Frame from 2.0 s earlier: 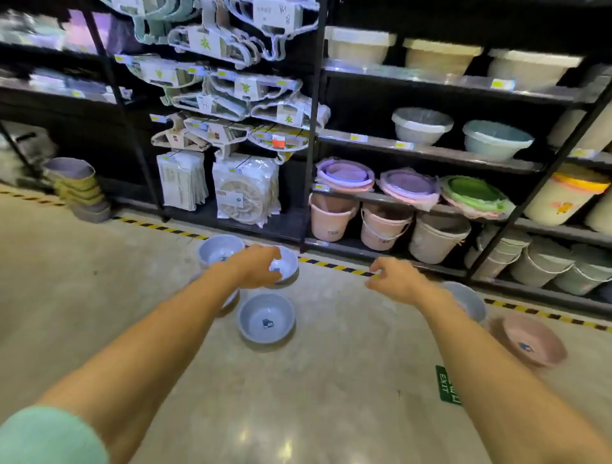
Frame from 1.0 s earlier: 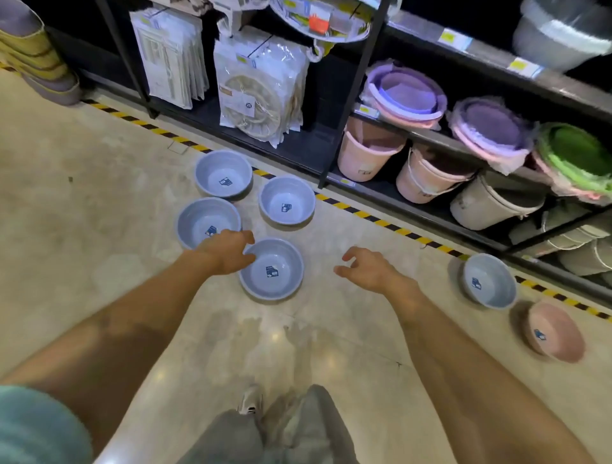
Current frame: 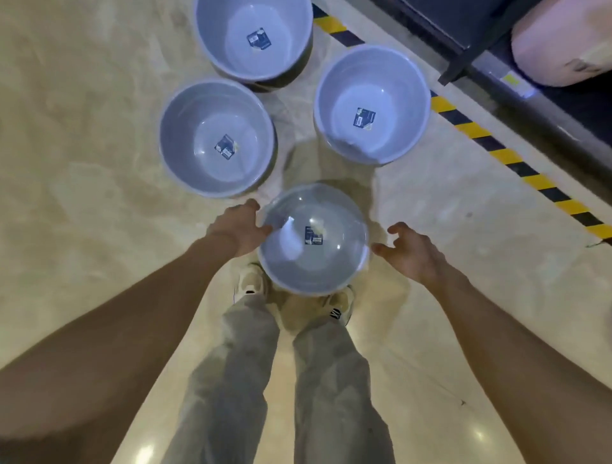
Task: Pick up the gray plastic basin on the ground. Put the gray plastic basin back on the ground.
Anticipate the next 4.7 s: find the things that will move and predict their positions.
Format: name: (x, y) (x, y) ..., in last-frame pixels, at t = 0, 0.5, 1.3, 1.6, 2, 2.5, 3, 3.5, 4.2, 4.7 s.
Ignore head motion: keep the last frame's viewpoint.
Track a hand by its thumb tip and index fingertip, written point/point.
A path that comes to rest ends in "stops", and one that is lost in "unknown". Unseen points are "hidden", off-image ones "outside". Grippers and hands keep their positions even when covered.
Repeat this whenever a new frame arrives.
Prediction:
gray-blue plastic basin: (313, 239) (313, 238) (286, 194) (193, 153) (153, 118) (210, 121) (218, 140) (217, 141) outside hidden
left hand: (273, 225)/(255, 213) (274, 241)/(258, 239) (205, 203)/(192, 201) (90, 177)/(74, 178) (63, 148)/(41, 153) (146, 144)/(131, 146) (165, 156)/(156, 158) (170, 160)/(159, 163) outside unknown
right hand: (371, 243)/(389, 232) (353, 248)/(366, 247) (356, 196)/(374, 191) (285, 139)/(304, 131) (237, 96)/(256, 86) (271, 101)/(280, 96) (268, 127)/(278, 123) (262, 128)/(273, 127) outside unknown

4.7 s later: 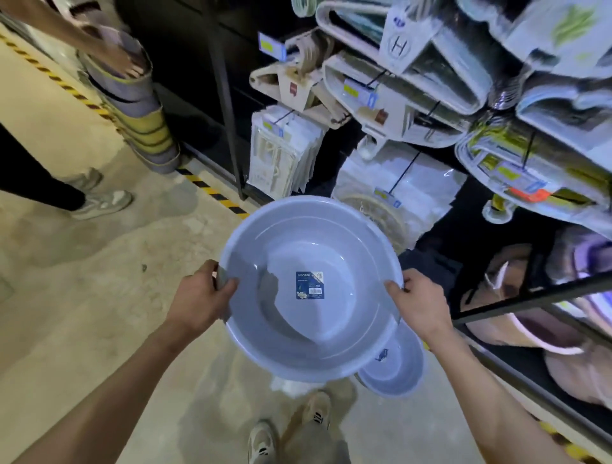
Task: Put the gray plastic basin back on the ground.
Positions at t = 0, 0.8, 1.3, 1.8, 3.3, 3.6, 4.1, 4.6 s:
gray-blue plastic basin: (310, 288) (347, 261) (316, 283) (310, 292) (392, 323) (407, 353) (391, 357) (388, 354)
left hand: (236, 280)/(223, 283) (301, 241)/(292, 240) (283, 271)/(276, 267) (281, 281)/(275, 276) (363, 292)/(365, 290) (383, 317)/(380, 317) (376, 324)/(372, 322) (368, 324)/(371, 317)
right hand: (389, 280)/(399, 293) (398, 273)/(403, 284) (345, 305)/(356, 304) (336, 312)/(344, 312) (423, 365)/(424, 363) (431, 398)/(434, 399) (409, 395)/(411, 402) (399, 393)/(402, 397)

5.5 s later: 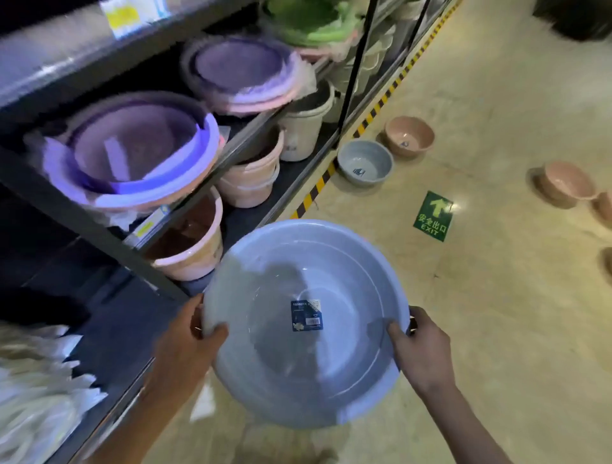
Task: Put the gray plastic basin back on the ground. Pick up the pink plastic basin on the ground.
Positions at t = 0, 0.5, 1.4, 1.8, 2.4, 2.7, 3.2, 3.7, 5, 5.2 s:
gray-blue plastic basin: (306, 322) (526, 212) (536, 60) (496, 49) (423, 82) (395, 122) (373, 159) (364, 160) (359, 165) (359, 165)
left hand: (226, 326)/(216, 300) (443, 172)/(410, 133) (478, 8)/(465, 1) (459, 11)/(451, 1) (395, 68)/(387, 66) (374, 119)/(369, 113) (357, 157)/(345, 158) (346, 163)/(338, 161) (409, 110)/(400, 106) (413, 109)/(404, 106)
right hand: (392, 320)/(396, 313) outside outside (570, 49)/(572, 60) (470, 73)/(473, 81) (431, 118)/(435, 120) (402, 157)/(404, 157) (395, 153)/(395, 157) (444, 114)/(448, 116) (452, 111)/(456, 113)

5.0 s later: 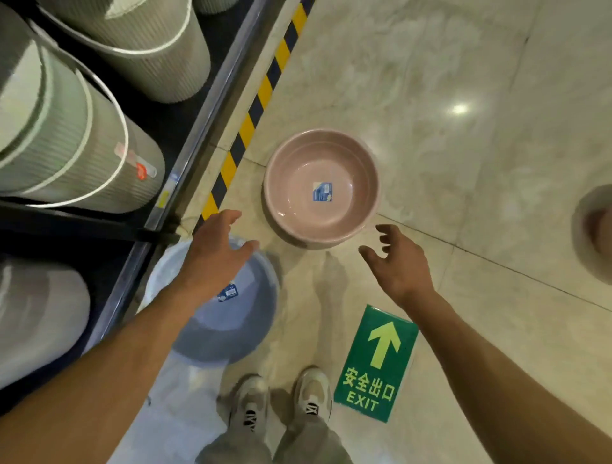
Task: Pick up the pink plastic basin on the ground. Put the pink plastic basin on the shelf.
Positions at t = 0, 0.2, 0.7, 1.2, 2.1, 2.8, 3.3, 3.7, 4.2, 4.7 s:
pink plastic basin: (321, 187) (321, 187) (321, 187) (324, 186) outside outside outside outside outside outside
left hand: (256, 241)/(239, 215) (277, 218)/(259, 195) (273, 196)/(256, 181) (276, 196)/(260, 188) outside outside outside outside outside outside
right hand: (360, 244)/(378, 226) (387, 218)/(405, 204) (370, 194)/(385, 181) (370, 196)/(384, 194) outside outside outside outside outside outside

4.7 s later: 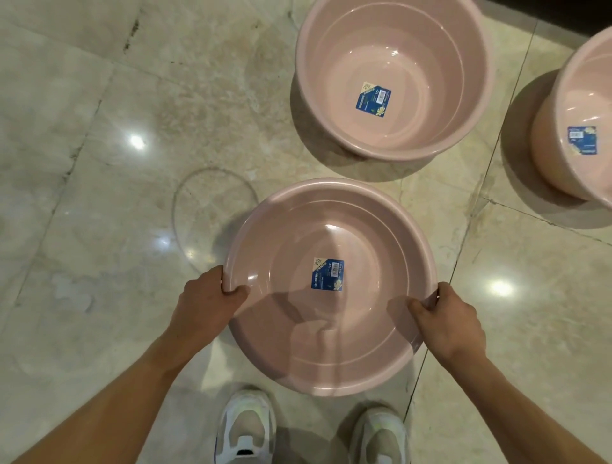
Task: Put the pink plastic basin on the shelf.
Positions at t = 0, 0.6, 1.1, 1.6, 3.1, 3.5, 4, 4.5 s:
pink plastic basin: (330, 286) (365, 255) hidden outside (473, 1) outside outside outside
left hand: (246, 284)/(233, 287) (193, 230)/(162, 246) unknown
right hand: (413, 297)/(430, 308) (542, 275)/(576, 305) unknown

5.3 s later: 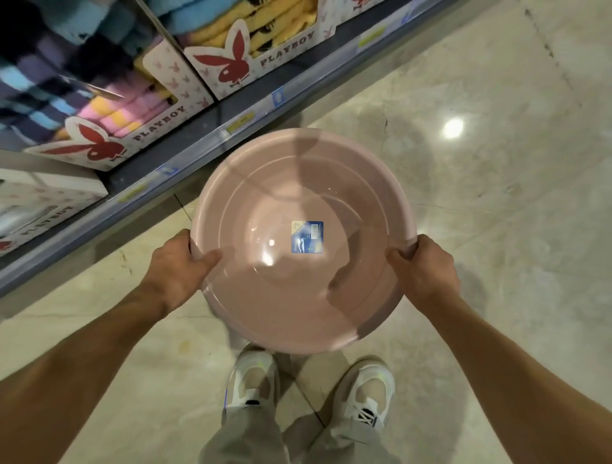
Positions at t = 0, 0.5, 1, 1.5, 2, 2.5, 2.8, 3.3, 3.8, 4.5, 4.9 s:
pink plastic basin: (304, 240) (576, 218) hidden hidden hidden hidden hidden hidden outside outside outside
left hand: (227, 250)/(210, 242) (239, 182)/(228, 138) unknown
right hand: (394, 247)/(402, 253) outside unknown

